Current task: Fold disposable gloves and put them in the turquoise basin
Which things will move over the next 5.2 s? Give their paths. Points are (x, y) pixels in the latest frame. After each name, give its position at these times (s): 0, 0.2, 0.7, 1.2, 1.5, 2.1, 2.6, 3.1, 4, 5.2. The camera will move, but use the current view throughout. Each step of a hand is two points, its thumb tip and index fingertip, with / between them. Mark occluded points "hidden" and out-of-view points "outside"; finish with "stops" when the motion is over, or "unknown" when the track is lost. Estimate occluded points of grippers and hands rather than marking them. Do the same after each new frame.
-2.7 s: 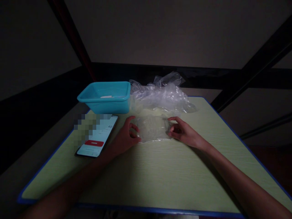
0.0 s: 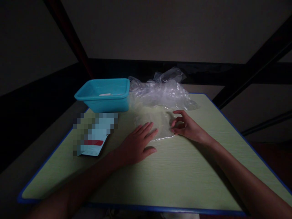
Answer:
clear disposable plastic glove: (155, 123) (155, 124) (154, 125) (154, 125) (154, 125) (154, 125) (154, 126) (154, 127) (156, 131) (159, 131)
left hand: (154, 150)/(158, 132) (154, 150)/(158, 131) (153, 160)/(157, 136) (153, 167)/(158, 139) (154, 166)/(158, 141) unknown
right hand: (171, 131)/(173, 115) (171, 132)/(171, 116) (167, 147)/(160, 132) (166, 163)/(160, 139) (165, 163)/(158, 141) (166, 161)/(159, 141) (169, 160)/(162, 139) (173, 160)/(166, 136) (174, 158)/(167, 146) (178, 150)/(174, 149)

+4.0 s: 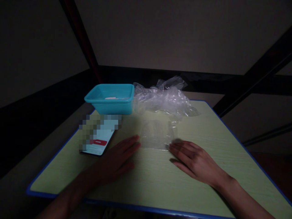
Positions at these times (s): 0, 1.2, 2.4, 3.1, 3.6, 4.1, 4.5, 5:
clear disposable plastic glove: (157, 134) (160, 135) (160, 133) (160, 134) (160, 132) (165, 131) (172, 150) (159, 155)
left hand: (133, 163)/(141, 146) (146, 148)/(148, 150) (147, 149)/(148, 149) (147, 147)/(148, 149) (149, 147)/(147, 148) (147, 138)/(150, 138) (148, 143)/(146, 147) (147, 134)/(143, 136)
right hand: (173, 161)/(167, 150) (177, 154)/(174, 153) (179, 147)/(174, 150) (175, 149)/(175, 151) (177, 145)/(174, 147) (186, 135)/(183, 137) (198, 140)/(197, 143) (175, 140)/(177, 139)

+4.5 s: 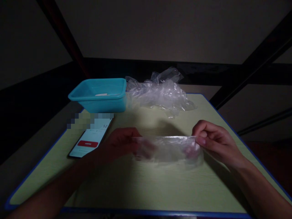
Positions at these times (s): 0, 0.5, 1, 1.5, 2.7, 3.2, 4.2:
clear disposable plastic glove: (167, 150) (155, 154) (154, 154) (153, 155) (152, 154) (154, 149) (161, 143)
left hand: (141, 143)/(139, 147) (141, 133)/(137, 134) (134, 129)/(136, 125) (149, 150)/(153, 134) (137, 135)/(144, 129) (135, 132)/(141, 130) (135, 131)/(140, 130)
right hand: (195, 138)/(194, 141) (171, 137)/(173, 136) (172, 133)/(172, 130) (157, 158)/(153, 136) (169, 140)/(158, 136) (170, 139)/(160, 130) (181, 131)/(179, 128)

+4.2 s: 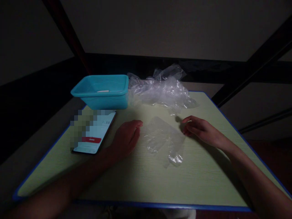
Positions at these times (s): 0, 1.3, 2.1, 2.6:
clear disposable plastic glove: (163, 140) (161, 146) stops
left hand: (138, 128)/(143, 127) (159, 172)/(168, 160) (157, 188)/(166, 170) (158, 189)/(164, 172)
right hand: (184, 128)/(182, 125) (180, 152)/(180, 155) (181, 157)/(180, 154) (179, 154)/(181, 154)

